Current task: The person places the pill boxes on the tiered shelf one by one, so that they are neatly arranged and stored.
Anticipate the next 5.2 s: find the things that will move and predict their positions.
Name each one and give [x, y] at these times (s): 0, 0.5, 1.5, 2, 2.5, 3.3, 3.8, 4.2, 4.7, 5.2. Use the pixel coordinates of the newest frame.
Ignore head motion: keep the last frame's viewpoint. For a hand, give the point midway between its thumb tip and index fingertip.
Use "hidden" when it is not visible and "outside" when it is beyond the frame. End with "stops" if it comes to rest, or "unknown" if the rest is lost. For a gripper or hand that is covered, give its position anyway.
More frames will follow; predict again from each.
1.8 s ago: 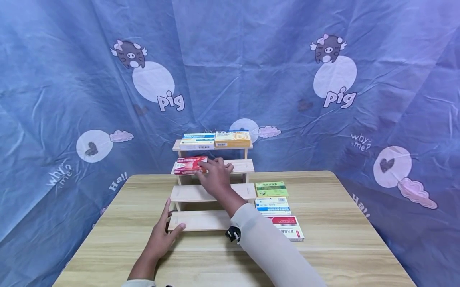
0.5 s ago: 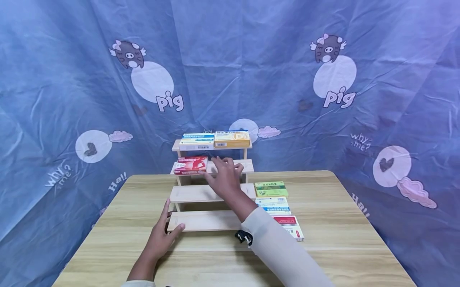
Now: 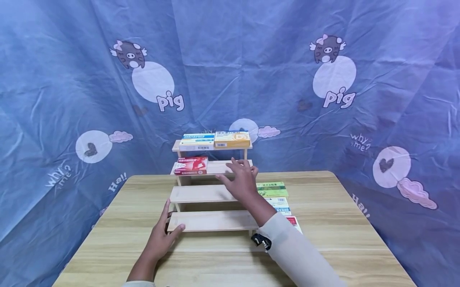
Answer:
white pill box with red band: [292, 223] [292, 223] [292, 223] [292, 223] [292, 223] [292, 223] [280, 227] stops
right hand: [227, 170] [243, 171] [274, 178] [280, 195] [291, 209] [302, 227] [303, 233] stops

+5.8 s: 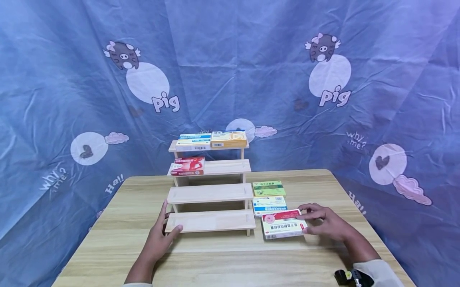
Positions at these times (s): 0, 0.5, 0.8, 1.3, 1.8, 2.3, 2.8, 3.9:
white pill box with red band: [282, 224] [285, 213] [285, 209] [282, 208] [279, 199] [270, 192] [266, 182] [238, 168]
right hand: [308, 228] [311, 218] [311, 216] [308, 214] [305, 205] [295, 195] [292, 185] [263, 170]

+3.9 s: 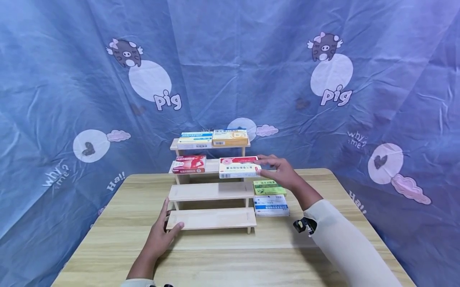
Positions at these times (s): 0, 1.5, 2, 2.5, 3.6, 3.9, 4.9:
white pill box with red band: [239, 167] [230, 162] stops
right hand: [264, 168] [253, 163] [252, 163] [254, 162] [276, 172] [282, 176] [289, 185]

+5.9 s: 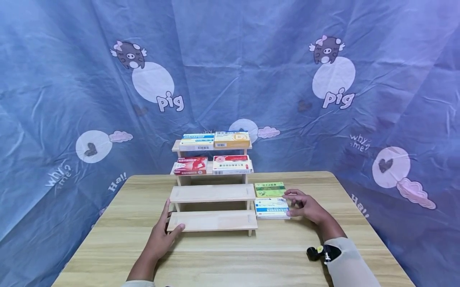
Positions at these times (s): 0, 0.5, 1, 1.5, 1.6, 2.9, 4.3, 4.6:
white pill box with blue stripe: [272, 208] [272, 208] [272, 209] [273, 209] [273, 209] [276, 204] [281, 192] [277, 190]
right hand: [293, 207] [292, 210] [292, 212] [291, 214] [291, 215] [296, 207] [303, 195] [300, 192]

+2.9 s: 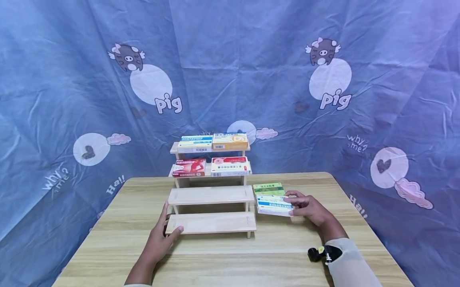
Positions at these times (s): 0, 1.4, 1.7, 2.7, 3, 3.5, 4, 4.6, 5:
white pill box with blue stripe: [275, 205] [279, 193] [276, 191] [252, 196] [240, 196] [223, 198] [215, 197] [200, 199] [191, 195]
right hand: [294, 208] [301, 196] [298, 194] [275, 198] [263, 200] [244, 202] [235, 200] [218, 202] [208, 199]

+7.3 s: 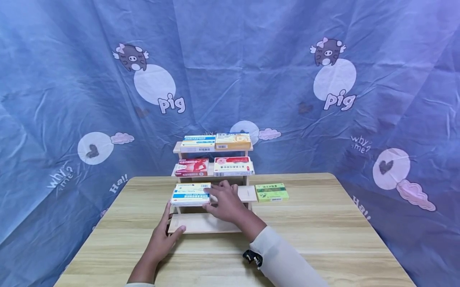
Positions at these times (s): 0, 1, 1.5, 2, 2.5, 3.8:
right hand: [207, 199] [219, 198] [230, 200] [242, 201] [252, 201] [269, 191]

